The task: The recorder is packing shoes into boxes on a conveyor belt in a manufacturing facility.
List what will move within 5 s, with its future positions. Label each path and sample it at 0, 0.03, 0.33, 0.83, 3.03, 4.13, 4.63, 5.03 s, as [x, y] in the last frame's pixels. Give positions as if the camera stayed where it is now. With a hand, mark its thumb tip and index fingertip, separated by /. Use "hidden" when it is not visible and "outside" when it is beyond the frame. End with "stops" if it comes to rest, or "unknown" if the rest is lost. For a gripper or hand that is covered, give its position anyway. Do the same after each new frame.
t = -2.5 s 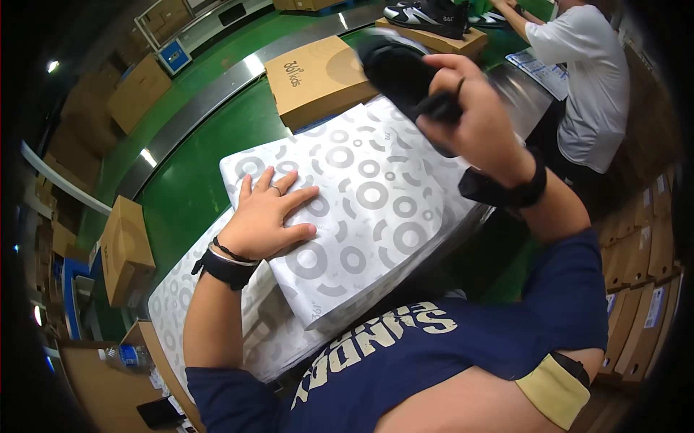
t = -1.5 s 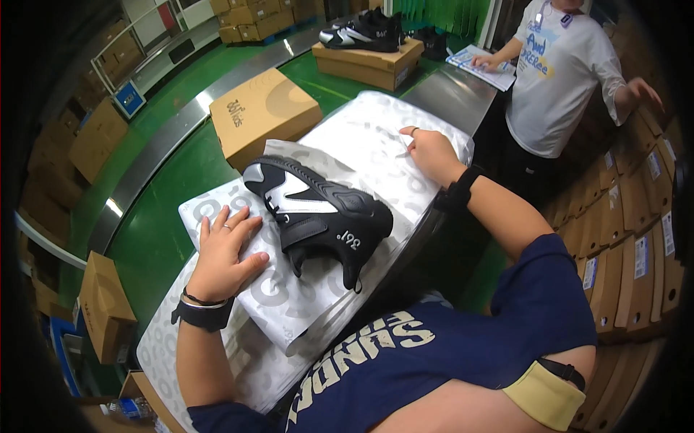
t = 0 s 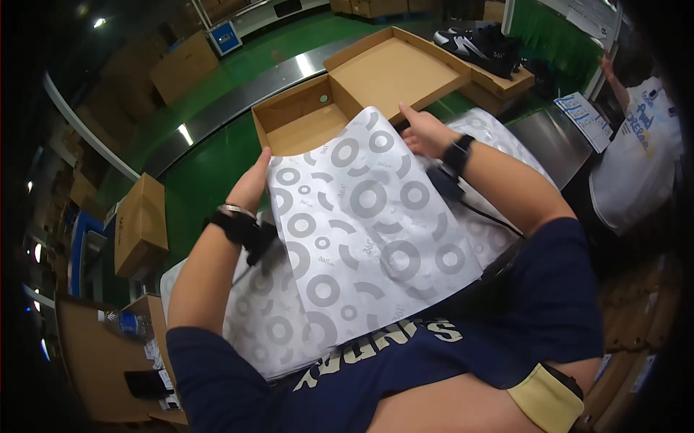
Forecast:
brown 361 kids shoebox: [331, 114] [330, 106] [330, 106] [330, 106] [294, 132] [244, 133] stops
brown 361 kids shoebox: [497, 89] [497, 89] [497, 89] [497, 89] [453, 83] hidden [371, 96] [371, 96]
black and silver sneaker: [477, 51] [477, 51] [477, 51] [477, 51] [477, 51] [402, 68] [340, 252] [346, 249]
white patterned wrapping paper: [363, 222] [363, 222] [364, 229] [290, 125] hidden hidden hidden hidden
white patterned wrapping paper: hidden hidden [361, 253] [361, 253] [361, 253] [361, 253] [361, 253] [299, 291]
left hand: [273, 157]/[277, 165] [276, 165]/[266, 161] [323, 271]/[294, 222] [266, 144]/[263, 133] [306, 178]/[290, 150] [311, 173]/[289, 140] [214, 369]/[195, 361] [226, 371]/[203, 364]
right hand: [403, 107]/[399, 120] [404, 115]/[405, 125] [434, 247]/[411, 200] [334, 118]/[338, 112] [488, 85]/[498, 91] [427, 6]/outside [331, 168]/[322, 167] [358, 142]/[353, 129]

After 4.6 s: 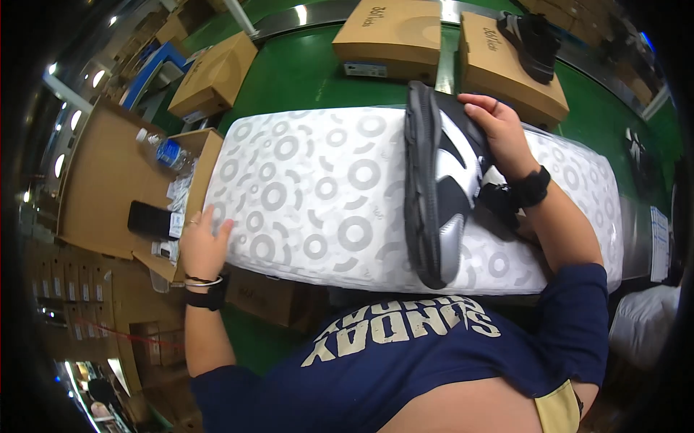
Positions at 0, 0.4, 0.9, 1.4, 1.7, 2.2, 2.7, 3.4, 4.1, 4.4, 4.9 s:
black and silver sneaker: [531, 43] [531, 43] [531, 43] [531, 43] [531, 43] [533, 42] [580, 170] [557, 224] [557, 224] hidden hidden
white patterned wrapping paper: [358, 195] [346, 199] [327, 188] [502, 193] [502, 215] [491, 207] [524, 165] [464, 214] [617, 197] [503, 220] [482, 207]
left hand: [233, 224]/[217, 208] [242, 233]/[224, 215] [227, 170]/[237, 150] [480, 168]/[502, 118] [510, 192]/[528, 164] [526, 208]/[544, 160] [547, 306]/[567, 293] [485, 179]/[513, 154] [529, 38]/[480, 66] [532, 50]/[494, 48] [452, 87]/[464, 68]
right hand: [469, 105]/[459, 100] [505, 101]/[503, 87] [423, 47]/[417, 33] [578, 158]/[573, 144] [549, 132]/[549, 101] [535, 49]/[543, 31] [585, 225]/[590, 204] [606, 253]/[606, 244] unknown

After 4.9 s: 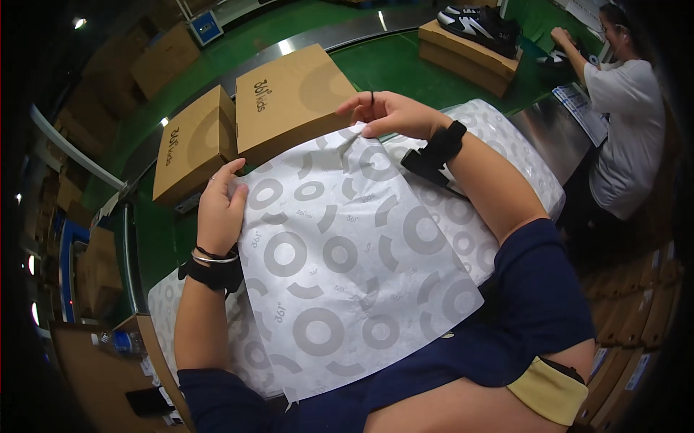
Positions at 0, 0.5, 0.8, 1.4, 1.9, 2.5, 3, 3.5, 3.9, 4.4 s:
brown 361 kids shoebox: [291, 100] [299, 98] [289, 95] [313, 101] [313, 101] [288, 117] [285, 124] [287, 119] [283, 124] [286, 124]
white patterned wrapping paper: [347, 260] [349, 249] [349, 249] [360, 238] [269, 84] [264, 117] [264, 117] [264, 117] hidden hidden
left hand: [241, 190]/[242, 162] [247, 161]/[241, 149] [216, 132]/[242, 137] [290, 260]/[265, 215] [214, 92]/[228, 93] [127, 318]/[126, 324] [142, 356]/[142, 354] [221, 148]/[206, 141] [220, 146]/[220, 155] [248, 209]/[228, 162]
right hand: [366, 136]/[340, 116] [364, 105]/[362, 103] [336, 114]/[344, 84] [452, 215]/[427, 190] [322, 60]/[315, 77] [322, 137]/[314, 122] [354, 165]/[329, 138] [381, 120]/[390, 98] [352, 122]/[333, 89] [477, 69]/[480, 73]

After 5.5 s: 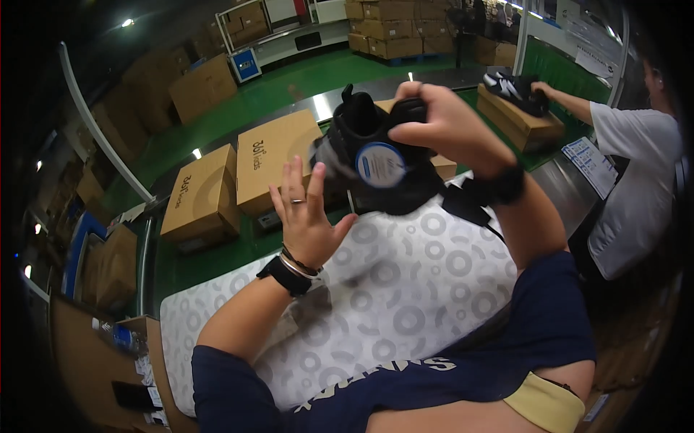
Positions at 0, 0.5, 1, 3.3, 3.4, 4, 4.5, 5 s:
black and silver sneaker: [374, 157] [319, 297] [332, 299] hidden hidden hidden hidden hidden
black and silver sneaker: [403, 131] [403, 131] [403, 131] [403, 131] [403, 131] [444, 183] [406, 272] [427, 270]
white patterned wrapping paper: [380, 298] [380, 298] [380, 298] [393, 311] [403, 299] [416, 304] [349, 310] [363, 309]
left hand: [348, 211]/[321, 164] [200, 335]/[186, 319] [201, 379]/[181, 372] [403, 293]/[408, 235] [428, 301]/[434, 235] [436, 292]/[435, 230] outside/[467, 427] [320, 267]/[317, 244]
right hand: [394, 132]/[392, 113] [309, 230]/[313, 219] [321, 235]/[320, 226] [431, 234]/[415, 222] [418, 182]/[413, 153] [486, 147]/[475, 155] [449, 329]/[437, 324] [531, 233]/[529, 226]

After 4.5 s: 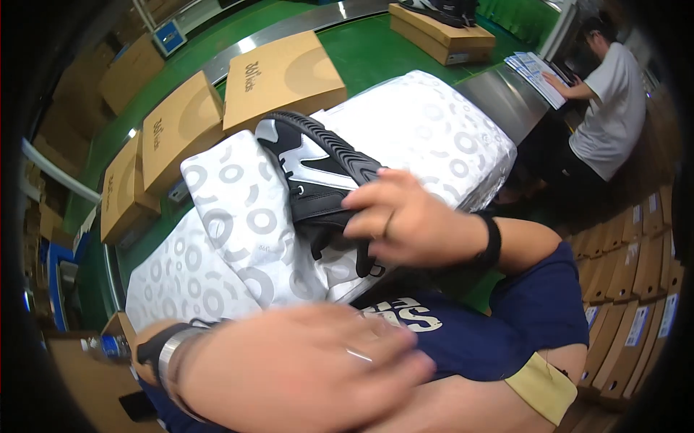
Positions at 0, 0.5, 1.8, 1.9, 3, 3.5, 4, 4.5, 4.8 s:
brown 361 kids shoebox: [282, 81] [282, 81] [267, 78] [265, 80] [269, 90] [269, 90] [269, 90] [269, 90] [286, 71]
black and silver sneaker: [323, 184] [350, 181] hidden hidden hidden hidden hidden hidden hidden
white patterned wrapping paper: [266, 233] [297, 237] [328, 211] [327, 212] [257, 92] [250, 87] [250, 87] [250, 87] [269, 77]
small white sachet: hidden hidden hidden hidden hidden hidden hidden [105, 193] [149, 148]
left hand: [377, 399]/[409, 356] [236, 197]/[230, 175] [236, 172]/[238, 159] [235, 173]/[237, 160] [195, 89]/[220, 93] [152, 169]/[151, 160] [144, 341]/[143, 343] [107, 179]/[101, 173] [238, 135]/[207, 122]
right hand: [381, 240]/[364, 235] [471, 139]/[468, 133] [304, 76]/[297, 54] [312, 62]/[314, 39] [313, 66]/[304, 75] [278, 130]/[274, 117] [327, 110]/[325, 113] [314, 117]/[311, 120] [336, 48]/[333, 48]

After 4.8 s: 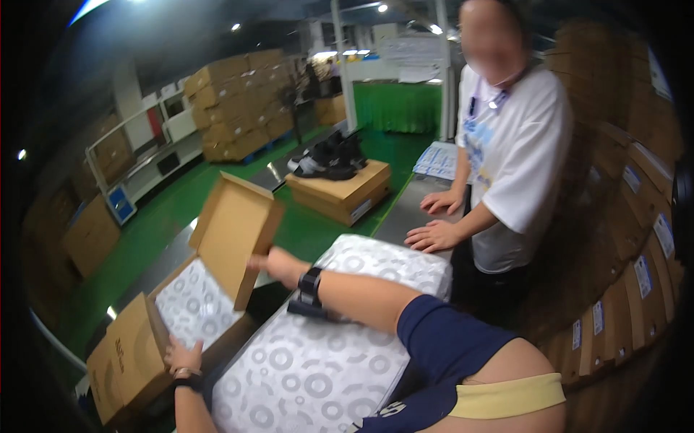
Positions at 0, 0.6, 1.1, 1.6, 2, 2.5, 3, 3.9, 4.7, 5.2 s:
brown 361 kids shoebox: [211, 287] [213, 279] [212, 285] [226, 286] [181, 311] stops
brown 361 kids shoebox: [339, 192] [339, 192] [339, 192] [339, 192] [334, 191] [297, 225] [254, 268] stops
black and silver sneaker: [323, 163] [323, 163] [323, 163] [323, 163] [323, 163] [268, 205] [226, 242] [260, 432] outside hidden
black and silver sneaker: [347, 149] [347, 149] [347, 149] [347, 149] [347, 149] [299, 181] [282, 201] [234, 267] [247, 226] [253, 211]
white patterned wrapping paper: [197, 305] [211, 284] hidden hidden hidden hidden hidden hidden hidden hidden
white patterned wrapping paper: [320, 363] [320, 363] [320, 363] [320, 363] [320, 363] [320, 363] [320, 363] outside [253, 362] [306, 378]
small white sachet: [123, 356] [225, 270] hidden hidden hidden hidden hidden hidden hidden hidden
right hand: [242, 260]/[244, 252] [228, 209]/[237, 194] [239, 269]/[254, 258] [260, 272]/[268, 267] [316, 198]/[344, 200] [287, 237]/[307, 226] [243, 224]/[239, 208] [238, 360]/[228, 357] [217, 266]/[204, 272] [256, 227]/[266, 185]

